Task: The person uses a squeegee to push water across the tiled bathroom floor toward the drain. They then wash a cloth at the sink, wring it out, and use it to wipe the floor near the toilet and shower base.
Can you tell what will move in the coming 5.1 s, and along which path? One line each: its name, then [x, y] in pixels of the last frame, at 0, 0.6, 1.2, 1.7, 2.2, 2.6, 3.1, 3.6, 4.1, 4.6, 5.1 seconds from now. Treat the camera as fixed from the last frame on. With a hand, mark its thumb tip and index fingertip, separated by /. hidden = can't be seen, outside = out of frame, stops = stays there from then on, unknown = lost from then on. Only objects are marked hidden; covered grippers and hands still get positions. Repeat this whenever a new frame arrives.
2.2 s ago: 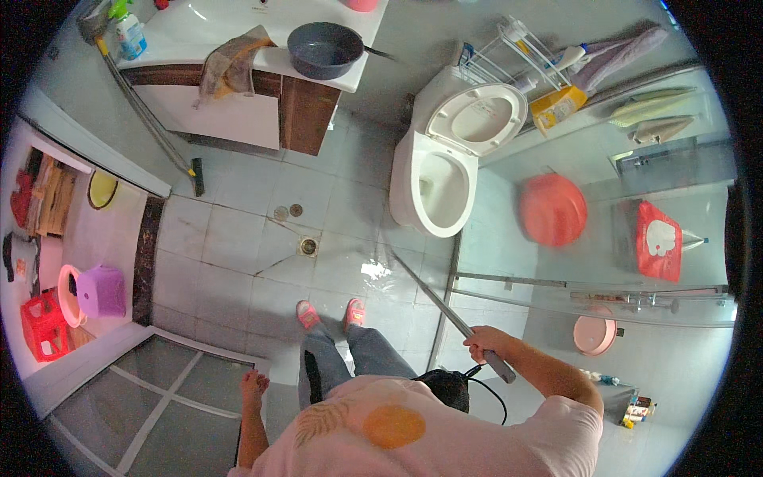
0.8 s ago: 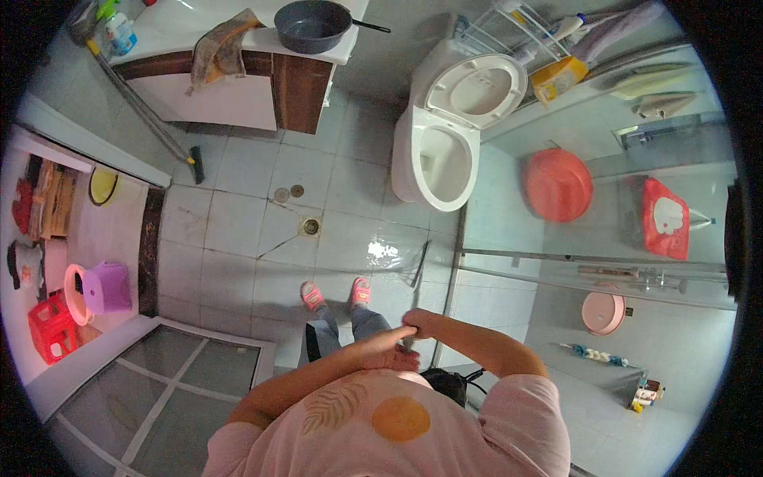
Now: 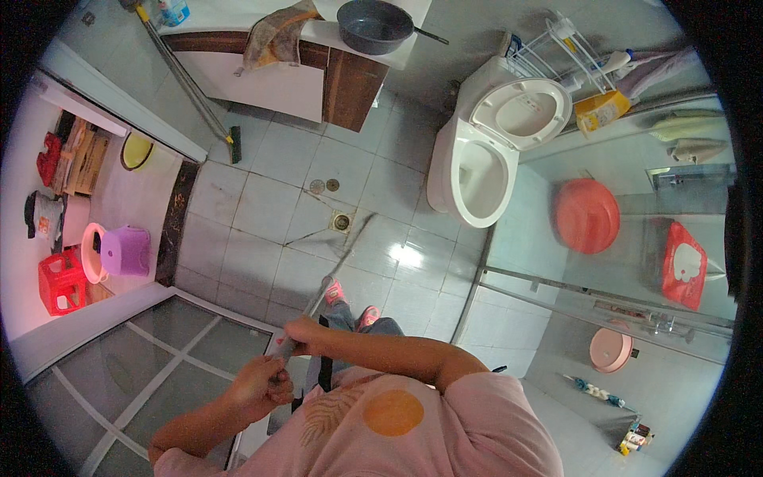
grey long-handled floor squeegee: [325, 286] [417, 247] [434, 271] [443, 261] [418, 266] [410, 266] [389, 312] [336, 341] [354, 279] [300, 328] [243, 332]
white-framed frosted glass door: [141, 403] [141, 403] [141, 403] [126, 423] [118, 431] [137, 390] [122, 272] [127, 232] [128, 227] [113, 219] [114, 223]
left hand: [283, 359]/[284, 367] [292, 337]/[297, 332] [279, 422]/[283, 423] [261, 449]/[254, 453] [261, 441]/[249, 443] [215, 436]/[200, 432] [137, 272]/[125, 273] [105, 161]/[102, 164] [91, 137]/[88, 140] [86, 108]/[83, 102] [81, 107]/[78, 101]
right hand: [282, 335]/[282, 338] [422, 306]/[427, 307] [475, 301]/[479, 300] [496, 271]/[509, 271] [487, 268]/[494, 266] [481, 269]/[482, 265] [432, 308]/[425, 303] [367, 342]/[358, 337] [406, 289]/[393, 275] [323, 334]/[315, 327] [269, 344]/[262, 331]

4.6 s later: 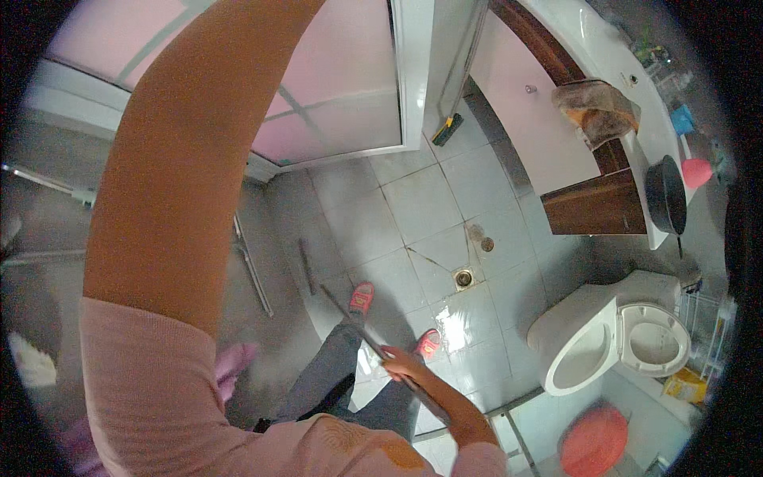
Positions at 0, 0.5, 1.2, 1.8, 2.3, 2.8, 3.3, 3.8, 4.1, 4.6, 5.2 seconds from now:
grey long-handled floor squeegee: [367, 339] [321, 293] [323, 259] [336, 239] [339, 233] [337, 241] [356, 236] [361, 233] [388, 278] [378, 258] [360, 242]
white-framed frosted glass door: [304, 72] [298, 75] [278, 61] [268, 62] [262, 59] [249, 49] [253, 48] stops
right hand: [381, 365]/[378, 349] [334, 330]/[338, 311] [330, 301]/[339, 287] [330, 296]/[344, 281] [329, 281]/[345, 269] [319, 290]/[333, 284] [337, 271]/[345, 268] [346, 266]/[355, 261] [361, 328]/[370, 323] [359, 303]/[364, 296] [348, 296]/[359, 290]

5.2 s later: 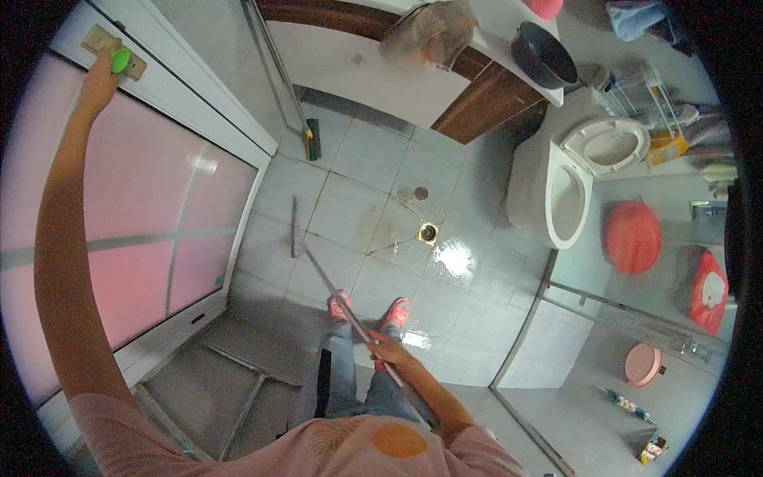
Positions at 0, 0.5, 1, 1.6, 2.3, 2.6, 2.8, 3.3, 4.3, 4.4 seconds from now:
grey long-handled floor squeegee: [341, 303] [374, 264] [399, 239] [409, 248] [441, 232] [467, 281] [460, 297] [358, 301] [496, 309] [494, 310]
white-framed frosted glass door: [122, 241] [121, 241] [121, 249] [121, 243] [117, 243] [120, 240] [120, 239] [117, 238] [103, 243] [103, 243]
left hand: [109, 69]/[109, 46] [108, 72]/[108, 51] [106, 76]/[106, 57] [105, 78]/[104, 57] [100, 79]/[101, 58] [105, 76]/[107, 57] [108, 71]/[108, 52] [112, 70]/[113, 47] [317, 372]/[311, 356] [326, 374]/[320, 358]
right hand: [373, 346]/[374, 332] [396, 313]/[395, 303] [414, 270]/[409, 265] [420, 288]/[416, 281] [446, 256]/[444, 263] [466, 303]/[465, 308] [462, 331]/[461, 334] [377, 337]/[379, 321] [491, 352]/[496, 345] [486, 346]/[490, 340]

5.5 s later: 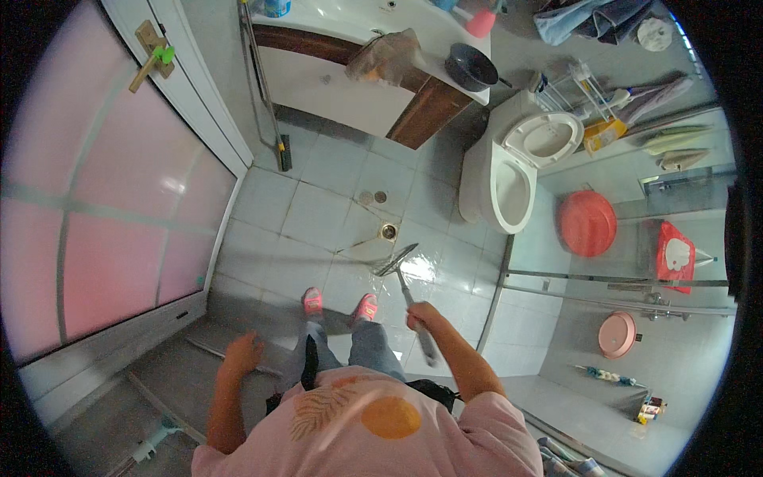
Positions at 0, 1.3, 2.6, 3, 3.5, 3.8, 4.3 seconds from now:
grey long-handled floor squeegee: [408, 297] [475, 275] [487, 265] [488, 259] [473, 273] [447, 276] [472, 244]
left hand: [261, 346]/[254, 337] [390, 376]/[379, 370] [399, 387]/[387, 381] [398, 392]/[387, 386] [390, 391]/[379, 385] [383, 381]/[373, 376] [459, 367]/[449, 366]
right hand: [406, 319]/[408, 322] [499, 293]/[491, 281] [514, 283]/[503, 270] [513, 283]/[509, 273] [494, 288]/[488, 279] [472, 289]/[463, 280] [487, 251]/[478, 248]

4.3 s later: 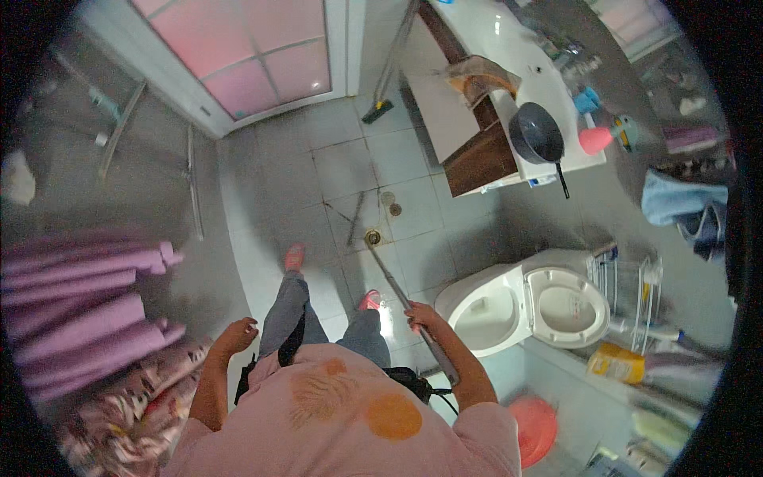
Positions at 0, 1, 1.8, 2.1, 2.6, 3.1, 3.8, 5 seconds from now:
grey long-handled floor squeegee: [398, 291] [412, 285] [345, 230] [372, 275] [375, 376] [326, 387] [326, 231] [310, 225]
left hand: [255, 334]/[253, 326] [293, 376]/[289, 370] [233, 270]/[233, 264] [244, 253]/[246, 249] [338, 330]/[328, 342] [307, 399]/[301, 398] [284, 189]/[272, 192] [233, 210]/[232, 219]
right hand: [401, 311]/[399, 303] [438, 307]/[437, 297] [356, 257]/[355, 260] [375, 316]/[381, 309] [365, 381]/[364, 387] [314, 370]/[312, 370] [297, 207]/[293, 207] [259, 235]/[263, 234]

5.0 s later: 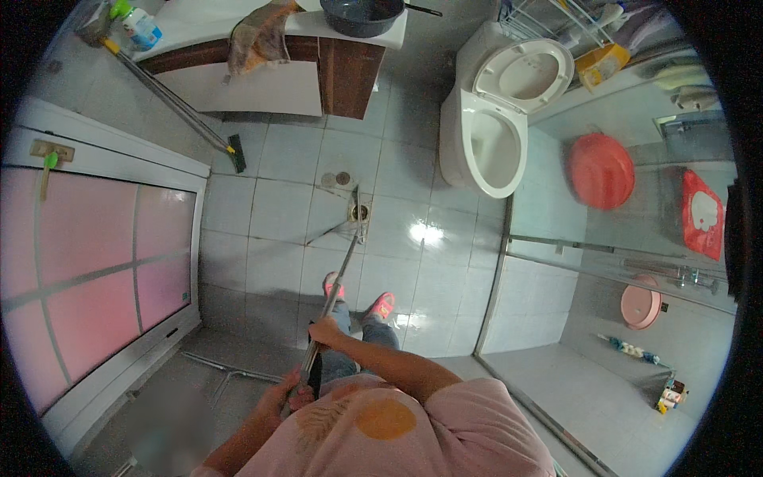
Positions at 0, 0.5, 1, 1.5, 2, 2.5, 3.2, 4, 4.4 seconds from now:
grey long-handled floor squeegee: [335, 290] [407, 273] [410, 264] [385, 315] [372, 322] [305, 346] [235, 336] [231, 319] [253, 300]
left hand: [299, 373]/[306, 375] [331, 359]/[343, 352] [313, 358]/[316, 355] [390, 388]/[392, 383] [406, 404]/[407, 398] [370, 398]/[370, 394] [296, 391]/[298, 387] [276, 377]/[279, 372] [270, 378]/[273, 374]
right hand: [321, 339]/[323, 335] [414, 291]/[416, 294] [450, 297]/[448, 290] [418, 315]/[405, 307] [395, 314]/[383, 307] [324, 341]/[315, 336] [248, 332]/[245, 323] [251, 324]/[249, 311] [274, 315]/[275, 301]

